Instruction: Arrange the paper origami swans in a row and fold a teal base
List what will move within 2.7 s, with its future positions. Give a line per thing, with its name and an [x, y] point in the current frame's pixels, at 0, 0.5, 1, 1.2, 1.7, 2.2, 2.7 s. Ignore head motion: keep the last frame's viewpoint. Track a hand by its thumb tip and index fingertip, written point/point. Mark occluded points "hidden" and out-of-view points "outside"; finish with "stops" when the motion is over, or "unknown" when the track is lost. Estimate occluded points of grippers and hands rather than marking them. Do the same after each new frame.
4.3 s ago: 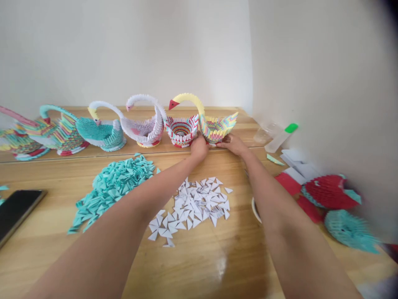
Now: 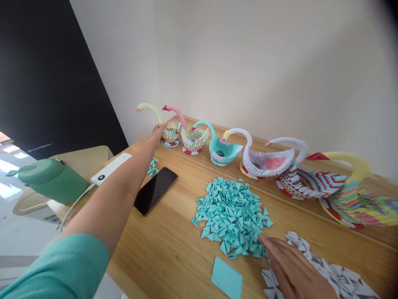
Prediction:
right hand: [283, 262]/[267, 243] [277, 262]/[258, 240] [269, 262]/[254, 244] [268, 265]/[250, 245] [268, 264]/[249, 246] stops

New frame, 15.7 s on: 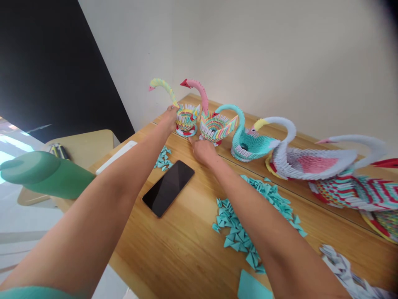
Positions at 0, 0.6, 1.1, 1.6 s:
right hand: [196, 145]/[190, 137] [191, 136]/[187, 132] unknown

